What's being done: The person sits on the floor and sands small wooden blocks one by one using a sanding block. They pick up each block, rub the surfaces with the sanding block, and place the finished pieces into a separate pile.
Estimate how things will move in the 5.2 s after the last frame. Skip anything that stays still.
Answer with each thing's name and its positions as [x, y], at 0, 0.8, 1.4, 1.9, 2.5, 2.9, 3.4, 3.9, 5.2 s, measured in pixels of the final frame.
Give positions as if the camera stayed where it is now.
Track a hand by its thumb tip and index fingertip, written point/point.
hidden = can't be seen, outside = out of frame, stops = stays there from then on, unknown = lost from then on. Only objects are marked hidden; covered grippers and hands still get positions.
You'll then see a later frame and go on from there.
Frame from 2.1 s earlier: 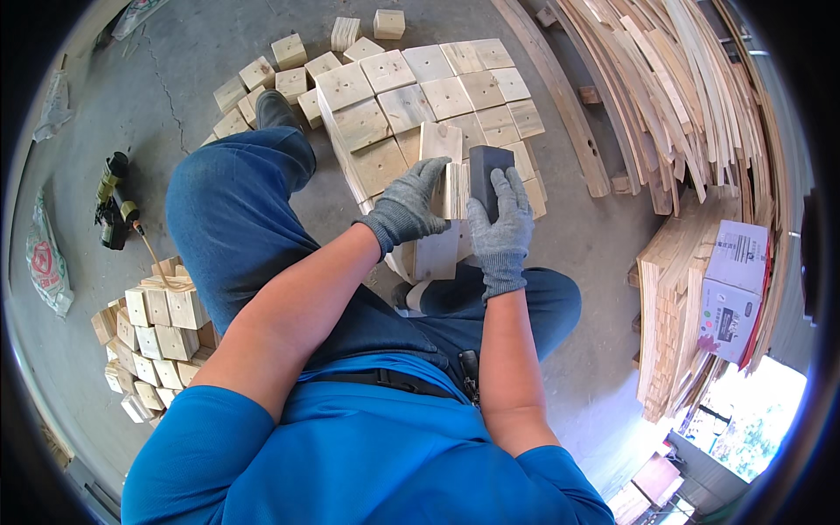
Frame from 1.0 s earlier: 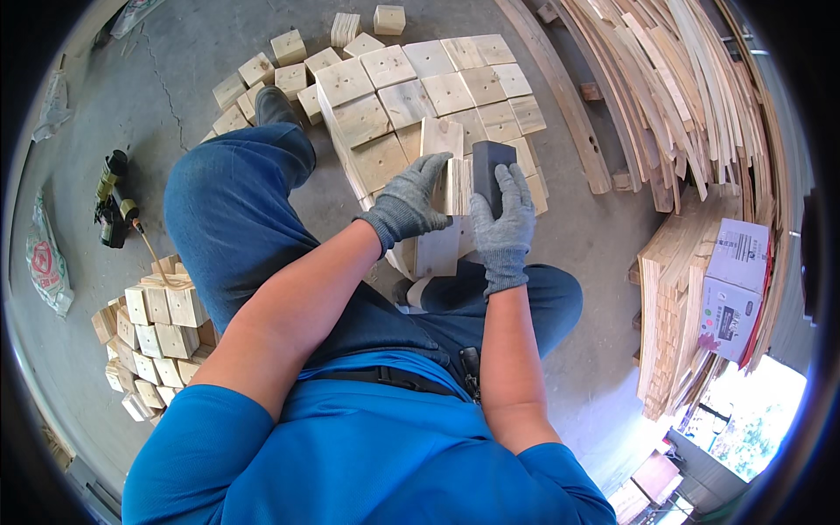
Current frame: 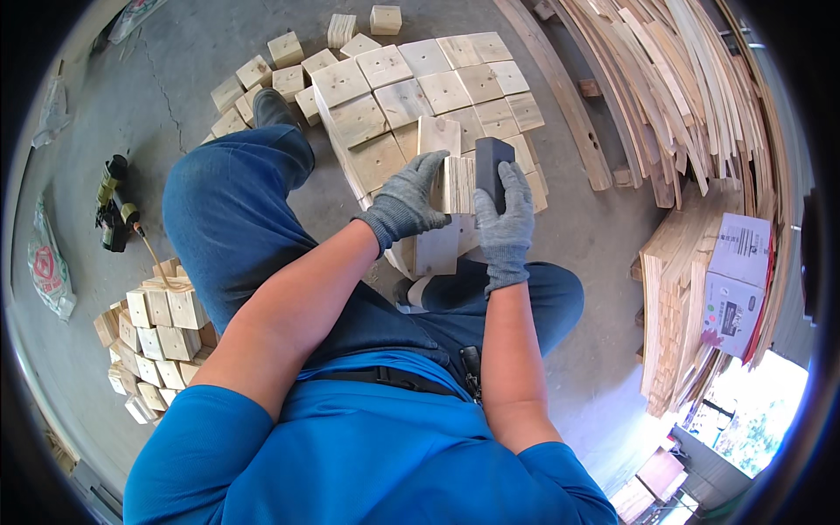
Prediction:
layered plywood block: [462, 185] [461, 185] [457, 185] [456, 185] [444, 189] [448, 191] [459, 182] [445, 191] [459, 175]
dark gray sanding block: [492, 172] [493, 172] [489, 171] [486, 179] [470, 202] [476, 152] [466, 225] [467, 155] [457, 215]
right hand: [478, 193]/[503, 167] [475, 195]/[500, 166] [470, 195]/[494, 165] [466, 203]/[493, 172] [451, 235]/[471, 199] [460, 178]/[480, 147] [449, 261]/[467, 222] [454, 184]/[472, 150] [444, 251]/[460, 211]

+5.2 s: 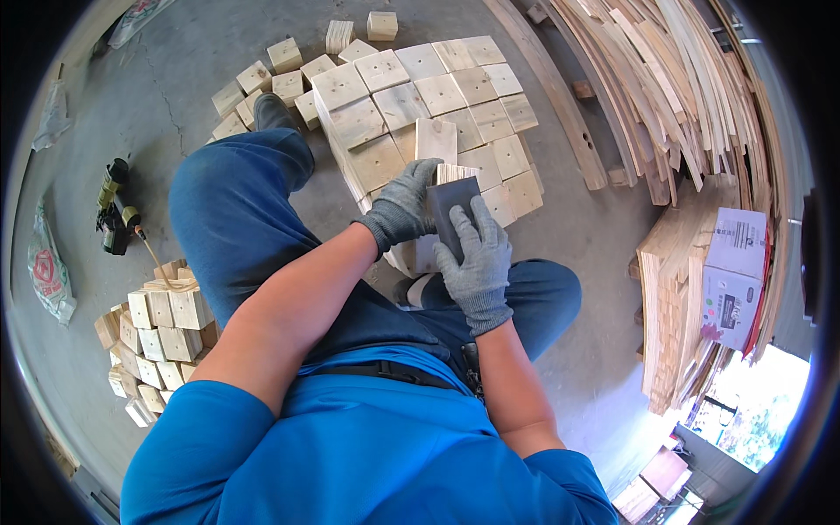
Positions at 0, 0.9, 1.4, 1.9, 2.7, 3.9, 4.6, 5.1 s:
layered plywood block: [455, 175] [455, 192] [460, 194] [462, 194] [459, 172] [449, 190] [451, 167] [460, 168]
dark gray sanding block: [454, 213] [493, 182] [489, 213] [481, 218] [479, 218] [477, 216] [485, 215] [485, 218]
left hand: [448, 225]/[437, 162] [446, 226]/[440, 162] [444, 226]/[437, 157] [445, 222]/[440, 155] [439, 202]/[442, 142] [433, 219]/[422, 152] [444, 199]/[421, 135] [449, 196]/[440, 146]
right hand: [443, 247]/[457, 208] [480, 200]/[504, 176] [487, 221]/[494, 205] [484, 223]/[486, 208] [480, 224]/[484, 208] [477, 222]/[484, 209] [478, 226]/[496, 209] [480, 227]/[495, 212]

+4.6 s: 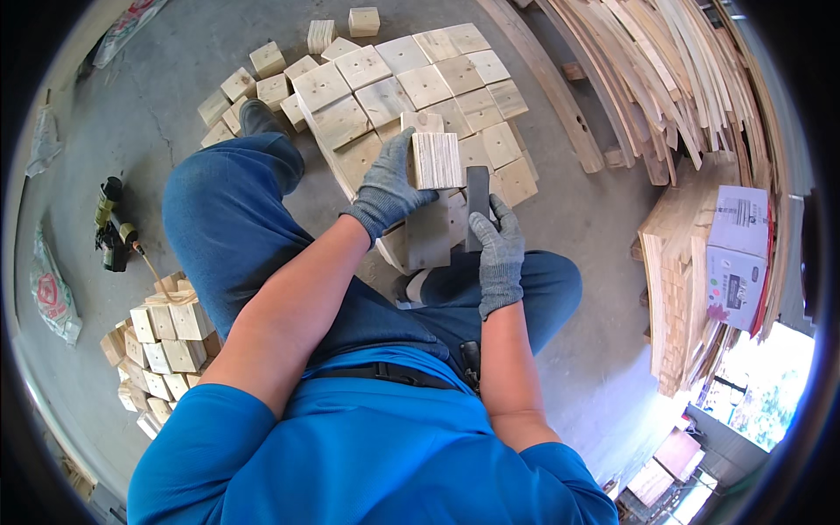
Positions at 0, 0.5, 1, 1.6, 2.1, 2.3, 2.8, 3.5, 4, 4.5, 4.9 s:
left hand: [435, 193]/[407, 130] [439, 189]/[426, 139] [441, 182]/[437, 157] [441, 178]/[441, 169] [392, 129]/[387, 126] [377, 130]/[371, 128] [369, 161]/[360, 149] [359, 156]/[360, 152] [364, 156]/[354, 146] [369, 163]/[354, 133] [425, 200]/[402, 118]

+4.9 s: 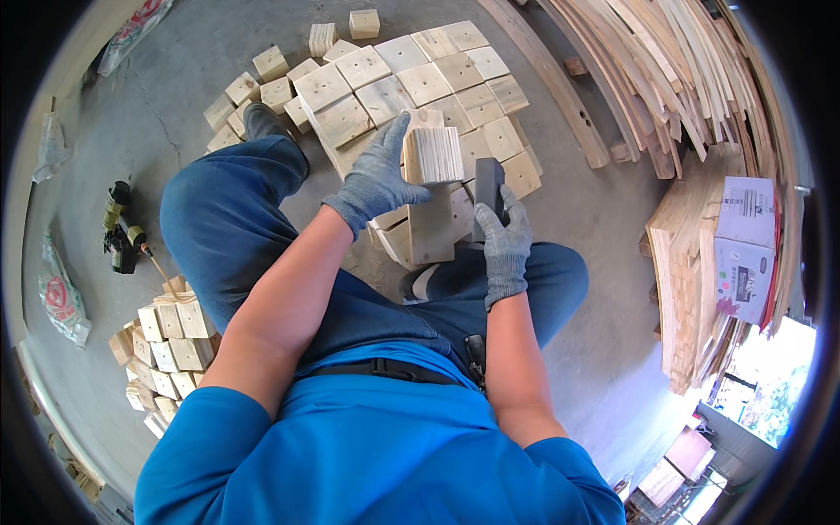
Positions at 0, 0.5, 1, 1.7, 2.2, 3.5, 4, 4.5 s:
dark gray sanding block: [487, 197] [454, 185] [465, 123] [454, 116] [447, 201] [452, 111] [461, 193] [461, 124]
left hand: [427, 195]/[401, 115] [441, 192]/[415, 127] [435, 189]/[419, 131] stops
right hand: [476, 208]/[498, 189] [439, 219]/[452, 180] [454, 149]/[469, 118] [443, 142]/[456, 110] [437, 236]/[445, 196] [441, 137]/[456, 105] [446, 223]/[461, 185] [447, 154]/[460, 121]

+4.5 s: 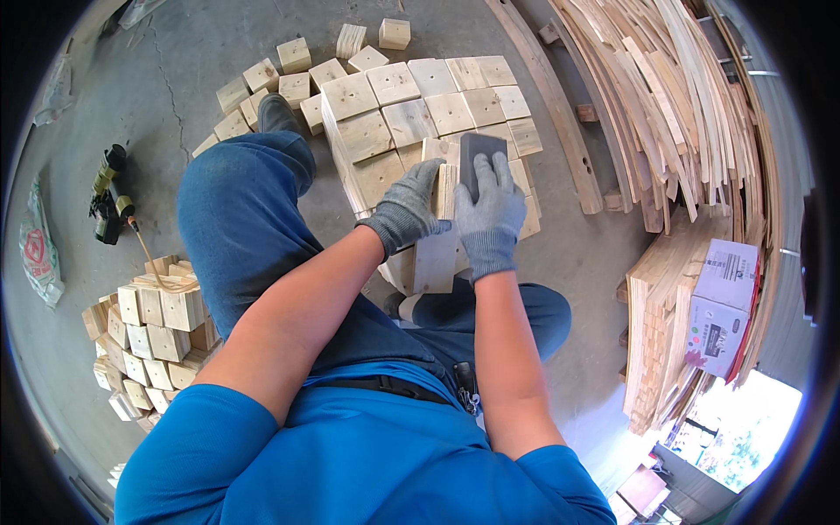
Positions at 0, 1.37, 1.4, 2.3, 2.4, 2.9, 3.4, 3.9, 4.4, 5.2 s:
layered plywood block: [448, 192] [458, 191] [458, 189] [458, 182] [445, 170] [451, 193] [455, 192] [456, 190] [462, 180] [449, 200]
dark gray sanding block: [483, 164] [476, 237] [478, 234] [458, 226] [463, 201] [484, 182] [485, 249] [499, 261] [491, 260] [483, 255]
left hand: [449, 221]/[441, 162] [449, 226]/[442, 165] [449, 226]/[442, 165] [450, 219]/[440, 166] [448, 220]/[439, 165] [449, 224]/[442, 165] [447, 228]/[436, 158] [447, 225]/[441, 150] [450, 214]/[462, 156] [425, 224]/[434, 163]
right hand: [464, 191]/[483, 161] [457, 265]/[476, 232] [458, 258]/[477, 226] [443, 258]/[458, 221] [446, 231]/[460, 196] [465, 209]/[487, 178] [473, 268]/[500, 239] [510, 272]/[509, 250] [499, 268]/[500, 250] [490, 259]/[490, 243]

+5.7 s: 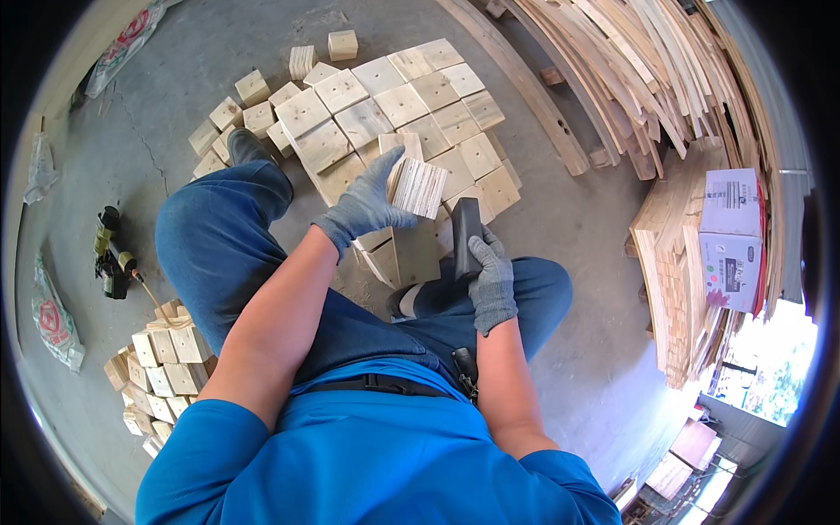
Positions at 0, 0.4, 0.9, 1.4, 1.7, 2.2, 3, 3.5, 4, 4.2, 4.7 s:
dark gray sanding block: [466, 236] [464, 233] [462, 234] [462, 233] [462, 233] [463, 234] [461, 232] [461, 235] [462, 234] [468, 229] [439, 202]
left hand: [414, 219]/[398, 150] [360, 146]/[367, 142] [355, 146]/[360, 145] [357, 149]/[367, 138] [353, 146]/[356, 133] [315, 132]/[315, 120] [339, 144]/[359, 139] [396, 225]/[397, 150] [413, 219]/[403, 154] [419, 221]/[402, 159] [418, 227]/[402, 165]
right hand: [472, 238]/[473, 223] [467, 238]/[468, 222] [466, 239]/[470, 222] [463, 239]/[467, 223] [463, 239]/[467, 223] [463, 238]/[468, 222] [462, 238]/[467, 222] [462, 240]/[467, 224] [464, 241]/[469, 224] [467, 238]/[478, 219] [429, 230]/[439, 195]

